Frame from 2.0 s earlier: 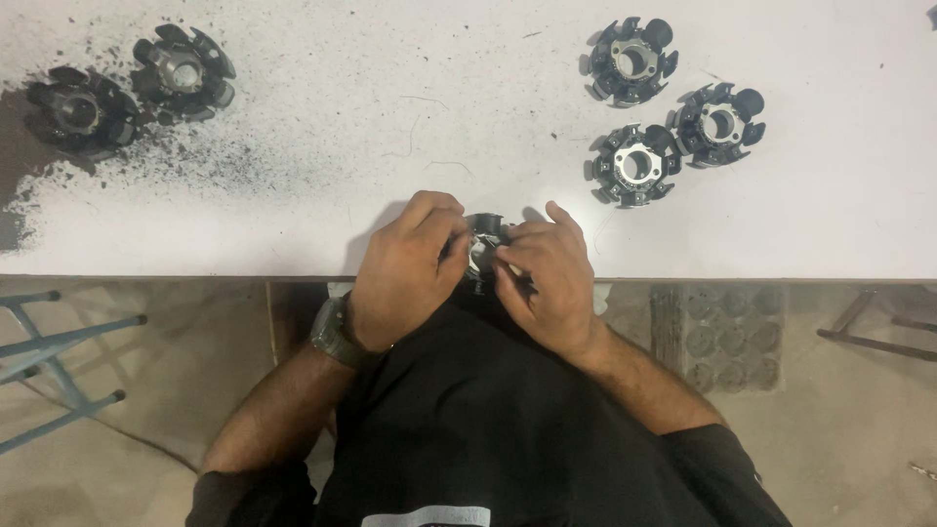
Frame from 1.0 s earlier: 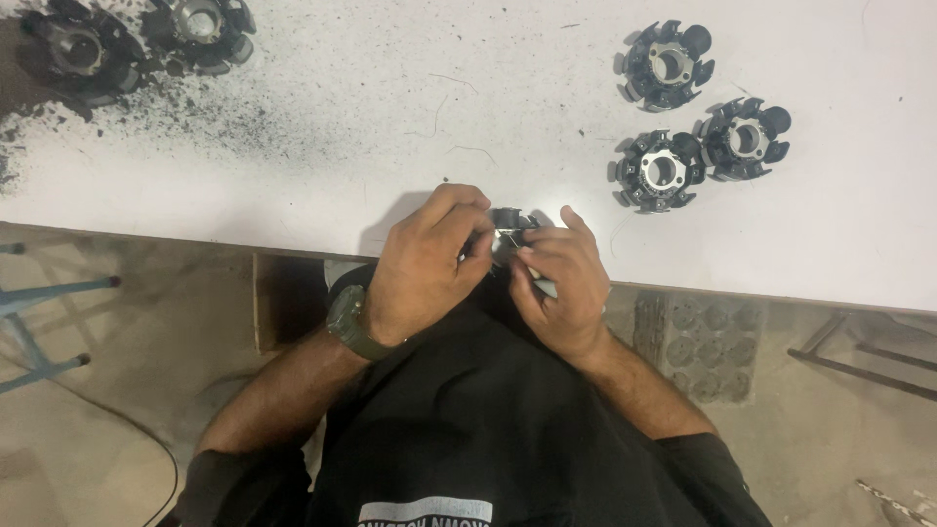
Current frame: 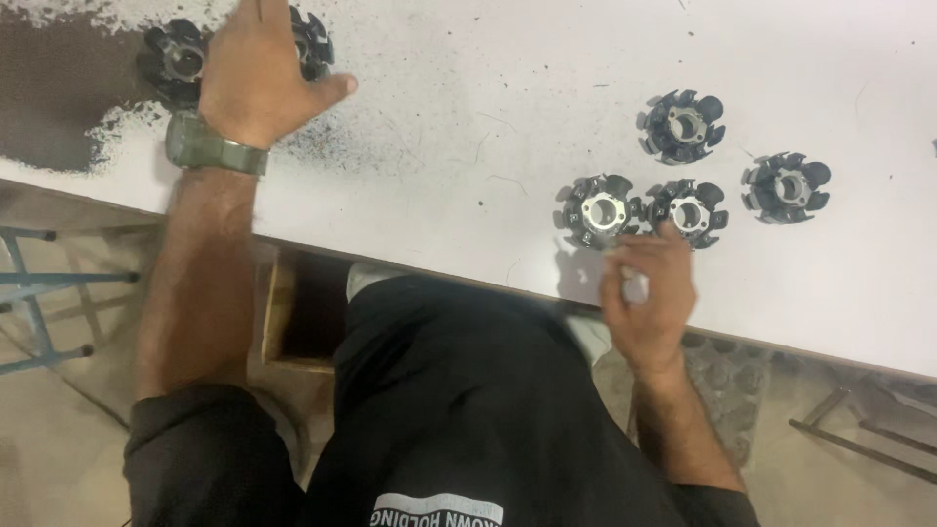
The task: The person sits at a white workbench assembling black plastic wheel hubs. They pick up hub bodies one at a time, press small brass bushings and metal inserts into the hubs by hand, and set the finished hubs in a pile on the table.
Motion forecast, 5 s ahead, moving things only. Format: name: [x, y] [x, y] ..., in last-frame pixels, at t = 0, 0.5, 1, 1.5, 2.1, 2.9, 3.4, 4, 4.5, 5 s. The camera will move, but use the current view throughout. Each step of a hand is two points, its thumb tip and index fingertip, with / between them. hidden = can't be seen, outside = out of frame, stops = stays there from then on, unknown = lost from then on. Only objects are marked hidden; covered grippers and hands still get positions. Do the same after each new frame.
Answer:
black spoked hub with metal center: [411, 146] [513, 229] [521, 238] [519, 242] [517, 240] [517, 243] [516, 242] [512, 242] [517, 252] [515, 255]
right hand: [612, 254]/[619, 250] [618, 248]/[628, 241] [545, 254]/[555, 243] [535, 264]/[549, 247] [533, 262]/[543, 245] [533, 257]/[540, 247] [536, 257]/[542, 246] [539, 253]/[550, 240] [537, 252]/[547, 240] [529, 262]/[535, 255]

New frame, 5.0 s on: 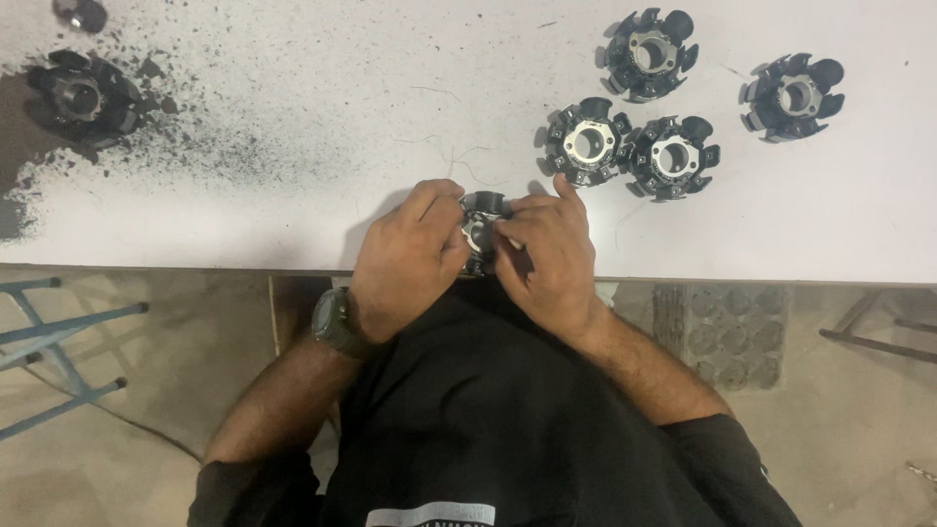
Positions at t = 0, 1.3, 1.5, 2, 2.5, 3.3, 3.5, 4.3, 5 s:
black spoked hub with metal center: [482, 233] [609, 76] stops
black spoked hub with metal center: [82, 98] [164, 110] [316, 144] [494, 237] [497, 233] [500, 230] [499, 232] [495, 237] [501, 240]
left hand: [457, 228]/[456, 213] [210, 147]/[69, 80] [340, 202]/[272, 69] [476, 275]/[493, 196] [496, 239]/[492, 223] [496, 236]/[489, 232] [497, 235]/[490, 232] [484, 236]/[487, 222] [480, 237]/[480, 222]
right hand: [499, 237]/[502, 230] [629, 160]/[638, 149] [635, 173]/[647, 164] [554, 280]/[568, 277] [528, 250]/[534, 240] [525, 251]/[532, 238] [523, 249]/[527, 239] [530, 245]/[538, 234] [517, 252]/[523, 244]

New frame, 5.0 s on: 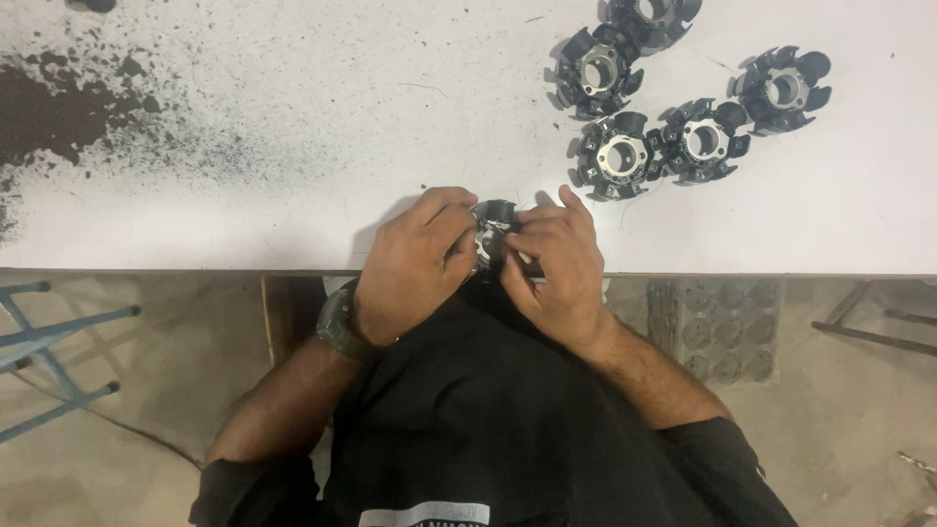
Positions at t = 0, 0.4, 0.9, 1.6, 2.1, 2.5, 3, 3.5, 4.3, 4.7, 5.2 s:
black spoked hub with metal center: [621, 155] [621, 155] [621, 155] [632, 165] [628, 179] [603, 167] [682, 170] hidden hidden hidden hidden
black spoked hub with metal center: [599, 70] [599, 70] [599, 70] [626, 145] [623, 166] [598, 153] [690, 157] hidden hidden hidden hidden
black spoked hub with metal center: [492, 237] [493, 237] [553, 145] [622, 132] [618, 156] [593, 144] [691, 147] hidden hidden hidden hidden
black spoked hub with metal center: [654, 10] [654, 10] [654, 10] [654, 10] [654, 10] [654, 10] [846, 83] hidden hidden hidden hidden
black spoked hub with metal center: [783, 88] [783, 88] [783, 88] [783, 88] [781, 63] outside [881, 78] hidden hidden hidden hidden
black spoked hub with metal center: [703, 139] [703, 139] [703, 139] [781, 128] [804, 61] outside [907, 78] hidden hidden hidden hidden
small black plastic bobbin: [97, 4] [97, 4] [97, 4] [97, 4] [97, 4] [97, 4] hidden hidden hidden [450, 47] [465, 159]
small black plastic bobbin: hidden hidden hidden outside outside outside outside outside outside [436, 5] [444, 124]
left hand: [470, 234]/[470, 219] [471, 240]/[471, 222] [572, 205]/[566, 102] [623, 188]/[662, 77] [613, 217]/[663, 118] [593, 204]/[630, 100] [682, 211]/[750, 116] [631, 139]/[681, 39] unknown
right hand: [508, 249]/[514, 240] [505, 250]/[506, 238] [720, 193]/[722, 168] [725, 159]/[766, 125] [733, 94]/[804, 47] [698, 10]/outside [801, 115]/[884, 67] unknown

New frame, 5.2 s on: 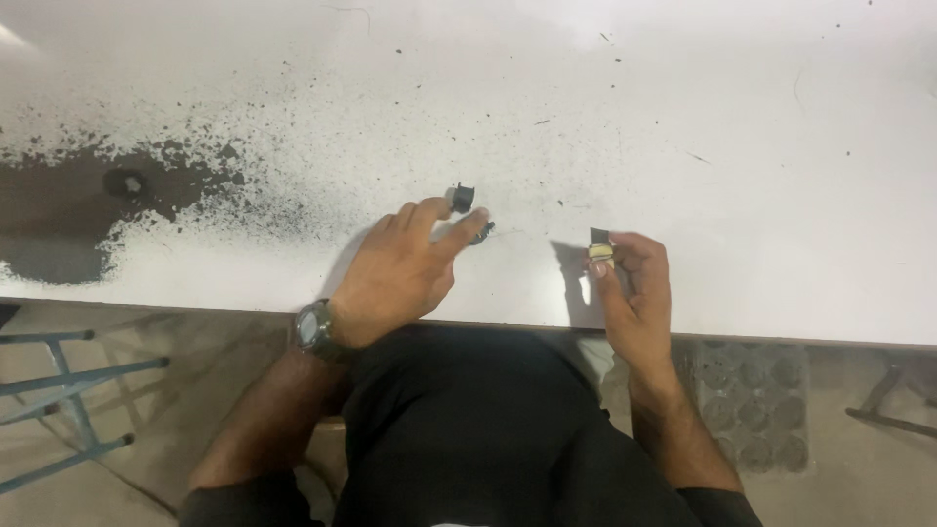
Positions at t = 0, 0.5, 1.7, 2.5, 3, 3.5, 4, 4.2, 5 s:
small black plastic bobbin: [480, 230] [499, 273] stops
left hand: [446, 260]/[471, 208] [504, 295]/[489, 259] [486, 310]/[484, 297] [484, 303]/[482, 294] [480, 304]/[481, 297] [475, 297]/[475, 288] [476, 298]/[475, 293] [476, 297]/[475, 292] [475, 300]/[480, 284]
right hand: [597, 266]/[606, 245] [560, 291]/[564, 271] [515, 321]/[520, 311] [512, 321]/[515, 314] [509, 315]/[505, 314] [499, 312]/[514, 278] [495, 318]/[507, 290] [495, 319]/[505, 291] [516, 316]/[517, 303]

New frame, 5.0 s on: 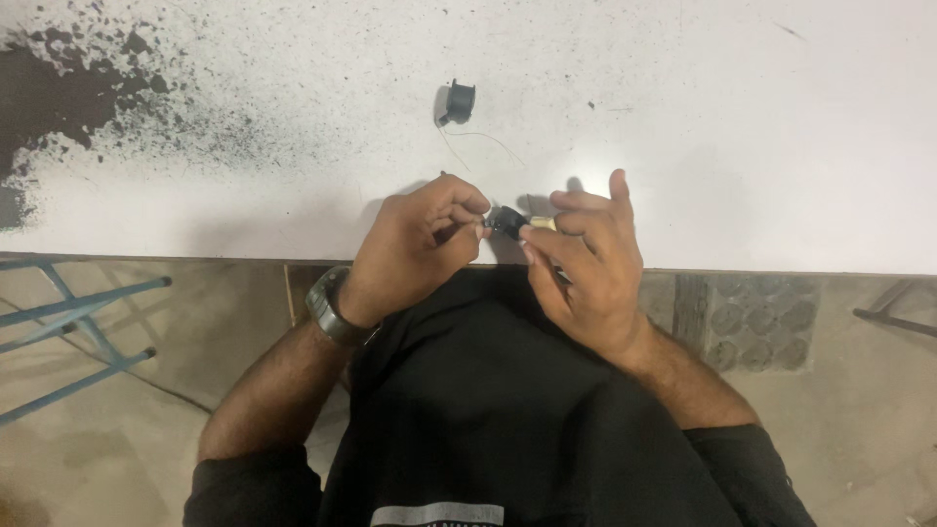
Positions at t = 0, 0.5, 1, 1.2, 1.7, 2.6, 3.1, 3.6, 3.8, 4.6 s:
small black plastic bobbin: [507, 222] [506, 225] [506, 225] [506, 225] [510, 226] [576, 185] stops
small black plastic bobbin: [458, 102] [458, 102] [458, 102] [458, 102] [458, 102] [458, 102] [480, 197] [490, 209] [495, 207] [478, 214]
left hand: [478, 231]/[484, 210] [498, 241]/[508, 202] [505, 245]/[504, 208] [507, 244]/[505, 208] [511, 246]/[507, 211] [489, 192]/[472, 148] [488, 184]/[477, 173] [449, 224]/[454, 182] [475, 235]/[482, 218] [472, 237]/[464, 241]
right hand: [527, 249]/[530, 235] [523, 255]/[534, 245] [529, 261]/[539, 253] [529, 262]/[536, 253] [534, 266]/[541, 258] [607, 231]/[622, 224] [523, 250]/[534, 213] [492, 240]/[511, 201] [493, 235]/[512, 199] [515, 241]/[507, 236]

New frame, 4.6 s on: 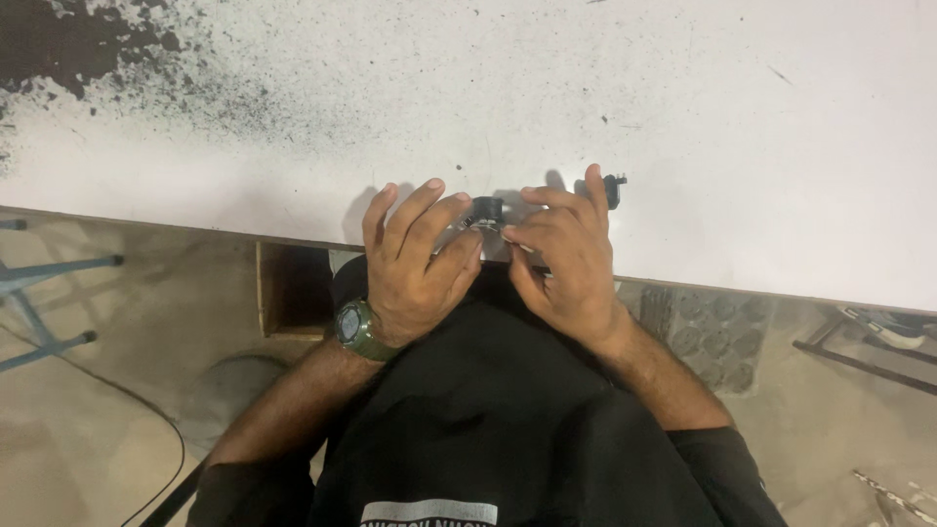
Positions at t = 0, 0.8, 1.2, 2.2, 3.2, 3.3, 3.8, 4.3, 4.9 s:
small black plastic bobbin: [486, 214] [485, 225] [484, 224] [493, 219] [493, 229] [499, 234] [505, 230] [641, 116] [659, 97]
small black plastic bobbin: hidden hidden hidden hidden hidden hidden hidden outside [474, 143]
pair of small black bobbins: hidden hidden hidden hidden hidden hidden hidden outside [322, 39]
left hand: [476, 237]/[469, 239] [477, 244]/[471, 245] [468, 242]/[464, 238] [470, 221]/[467, 210] [465, 235]/[455, 231] [479, 238]/[465, 237] [485, 239]/[472, 236] outside [484, 161]/[483, 101]
right hand: [517, 244]/[512, 238] [500, 257]/[504, 250] [501, 259]/[506, 254] [491, 249]/[510, 212] [503, 254]/[513, 223] [513, 262]/[520, 253] [515, 261]/[515, 251] [639, 149]/[645, 129] [612, 215]/[625, 202]

